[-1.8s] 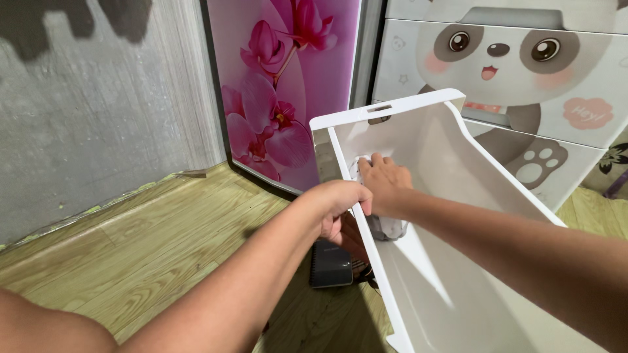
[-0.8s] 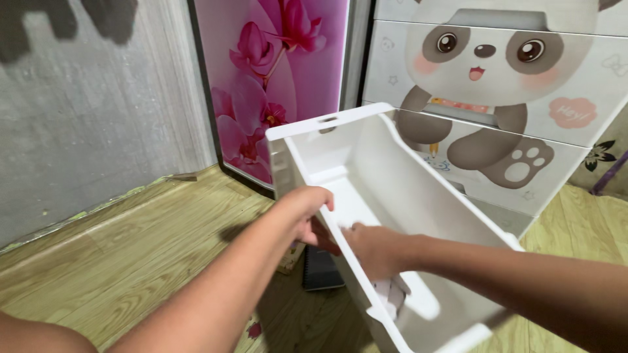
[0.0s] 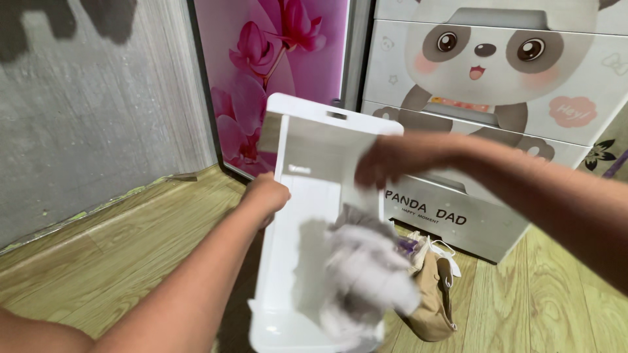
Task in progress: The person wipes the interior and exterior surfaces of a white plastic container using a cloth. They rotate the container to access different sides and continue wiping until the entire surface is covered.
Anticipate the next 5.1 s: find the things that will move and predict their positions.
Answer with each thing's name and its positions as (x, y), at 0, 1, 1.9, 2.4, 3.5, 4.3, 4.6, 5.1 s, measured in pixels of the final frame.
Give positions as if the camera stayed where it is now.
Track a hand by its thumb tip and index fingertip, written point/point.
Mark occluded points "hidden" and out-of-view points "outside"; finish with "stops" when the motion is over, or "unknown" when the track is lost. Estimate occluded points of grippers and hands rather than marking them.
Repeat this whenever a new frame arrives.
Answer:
white plastic drawer container: (319, 226) (320, 232) (321, 228) (357, 198) (335, 118) (336, 101) (336, 113) (344, 134)
white dotted cloth: (365, 277) (266, 322) (266, 322) (357, 291) (346, 225) (338, 220) (361, 208) (352, 214)
left hand: (287, 193)/(281, 185) (294, 183)/(287, 171) (289, 184)/(289, 178) (301, 183)/(307, 175) (284, 138)/(285, 137) (288, 129)/(289, 129) (291, 134)/(292, 133) (302, 156)/(302, 147)
right hand: (368, 187)/(360, 187) (414, 139)/(414, 130) (391, 119)/(389, 113) (342, 285)/(331, 252) (344, 223)/(328, 200) (337, 226)/(325, 198) (372, 215)/(348, 199) (366, 224)/(347, 193)

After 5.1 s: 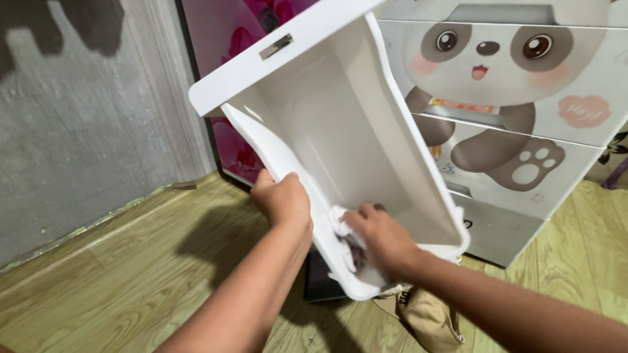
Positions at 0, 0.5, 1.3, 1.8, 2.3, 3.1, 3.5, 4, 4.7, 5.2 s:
white plastic drawer container: (339, 152) (423, 187) (425, 223) (385, 195) (394, 238) (354, 250) (325, 234) (306, 220) (361, 226) (372, 229)
white dotted cloth: (348, 240) (328, 145) (353, 175) (364, 304) (366, 167) (359, 198) (341, 295) (419, 282) (360, 241) (384, 178)
left hand: (293, 177)/(294, 167) (351, 202)/(352, 193) (353, 211)/(354, 205) (321, 183)/(327, 169) (334, 189)/(339, 176) (324, 190)/(323, 176) (306, 183)/(305, 162) (288, 179)/(286, 159) (322, 176)/(325, 152) (339, 180)/(343, 158)
right hand: (365, 244)/(344, 211) (335, 154)/(332, 121) (346, 171)/(340, 149) (362, 301)/(335, 284) (381, 170)/(361, 131) (387, 201)/(356, 189) (366, 292)/(331, 288) (423, 242)/(392, 236) (373, 281)/(345, 234) (401, 193)/(380, 169)

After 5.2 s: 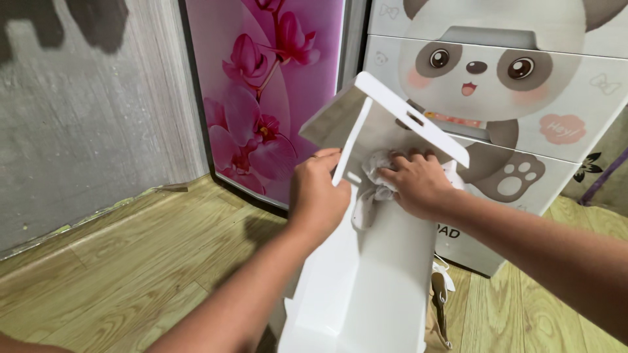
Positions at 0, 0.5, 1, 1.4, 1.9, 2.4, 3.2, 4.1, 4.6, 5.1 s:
white plastic drawer container: (371, 226) (371, 213) (362, 216) (360, 218) (361, 224) (378, 223) (364, 218) (365, 240) (358, 227) (356, 195)
white dotted cloth: (383, 178) (362, 261) (360, 233) (369, 203) (360, 276) (382, 202) (365, 228) (367, 264) (354, 248) (351, 228)
left hand: (341, 179)/(345, 158) (331, 176)/(336, 153) (334, 169)/(338, 147) (320, 170)/(325, 149) (330, 181)/(335, 158) (344, 179)/(351, 154) (337, 176)/(344, 152) (336, 204)/(351, 163) (331, 184)/(346, 147) (315, 162)/(318, 121)
right hand: (396, 195)/(377, 172) (387, 274)/(354, 253) (377, 247)/(345, 222) (393, 217)/(363, 190) (389, 280)/(353, 259) (410, 216)/(373, 198) (382, 261)/(354, 229) (393, 262)/(363, 250) (368, 275)/(342, 244) (358, 235)/(345, 200)

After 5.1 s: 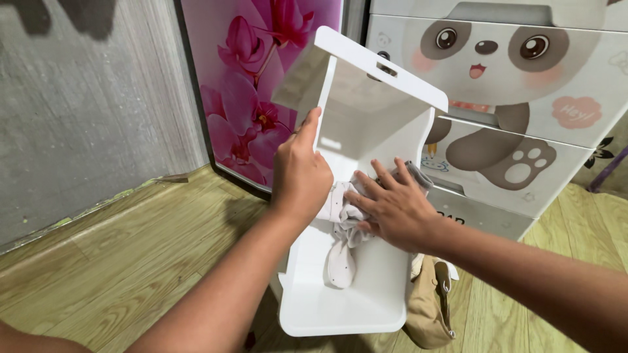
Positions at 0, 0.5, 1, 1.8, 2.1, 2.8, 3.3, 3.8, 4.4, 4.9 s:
white plastic drawer container: (355, 186) (357, 182) (359, 189) (367, 177) (351, 181) (307, 235) (280, 236) (304, 265) stops
white dotted cloth: (351, 221) (337, 246) (358, 152) (330, 267) (328, 279) (397, 191) (373, 201) (393, 191) (387, 181) (405, 189)
left hand: (312, 152)/(314, 108) (309, 154)/(309, 109) (321, 154)/(316, 104) (322, 146)/(322, 95) (296, 148)/(295, 101) (245, 211)/(234, 200) (237, 236)/(222, 228) (259, 224)/(248, 212) (394, 146)/(381, 139) (400, 155)/(362, 152)
right hand: (359, 227)/(345, 192) (367, 254)/(335, 254) (376, 147)/(359, 125) (340, 277)/(318, 257) (336, 292)/(309, 270) (420, 190)/(414, 189) (392, 196)/(387, 198) (402, 145)/(392, 147) (433, 114)/(417, 116) (411, 115)/(404, 125)

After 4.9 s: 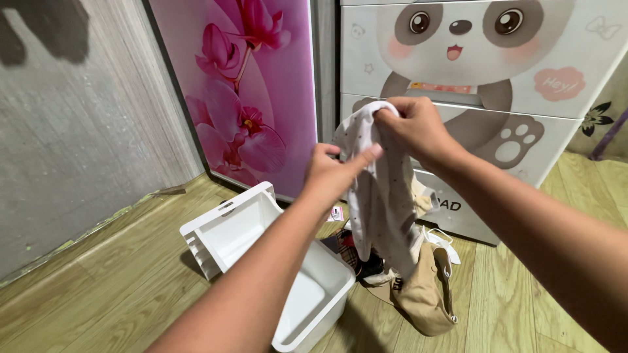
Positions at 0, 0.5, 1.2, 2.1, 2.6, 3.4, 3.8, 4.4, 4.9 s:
white dotted cloth: (381, 186) (345, 189) (324, 159) (310, 190) (308, 197) (338, 192) (345, 179) (344, 194) (342, 193)
left hand: (371, 154)/(337, 152) (306, 120)/(314, 128) (278, 76)/(311, 85) (318, 88)/(342, 118) (321, 110)/(337, 143) (341, 137)/(341, 153) (320, 201)/(331, 173) (325, 198)/(348, 157) (345, 183)/(332, 196)
right hand: (378, 112)/(374, 122) (358, 165)/(359, 144) (364, 218)/(346, 190) (334, 261)/(320, 239) (378, 223)/(368, 212) (352, 153)/(340, 159) (364, 151)/(352, 157) (354, 173)/(323, 178) (349, 171)/(354, 156)

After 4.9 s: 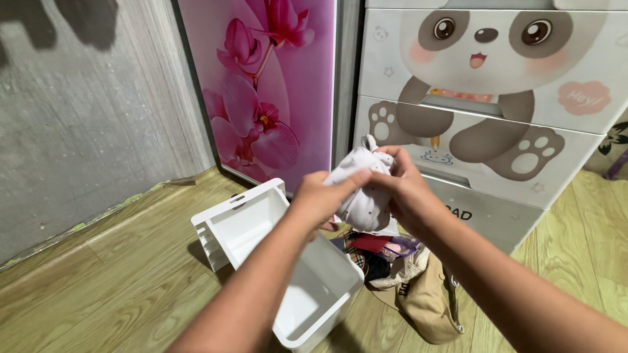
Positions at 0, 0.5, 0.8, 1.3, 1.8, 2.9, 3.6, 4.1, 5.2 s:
white dotted cloth: (363, 188) (380, 200) (373, 206) (356, 200) (350, 206) (342, 218) (354, 206) (365, 215) (374, 229)
left hand: (367, 178)/(351, 191) (361, 189)/(361, 195) (359, 189)/(362, 195) (341, 168)/(357, 179) (338, 180)/(333, 180) (340, 190)/(356, 196) (341, 189)/(350, 182) (366, 184)/(364, 187) (367, 197)/(365, 205)
right hand: (371, 166)/(377, 153) (394, 173)/(403, 155) (391, 179)/(390, 163) (361, 208)/(353, 196) (347, 187)/(356, 163) (350, 218)/(332, 207) (361, 211)/(355, 176) (370, 209)/(376, 198) (362, 238)/(357, 202)

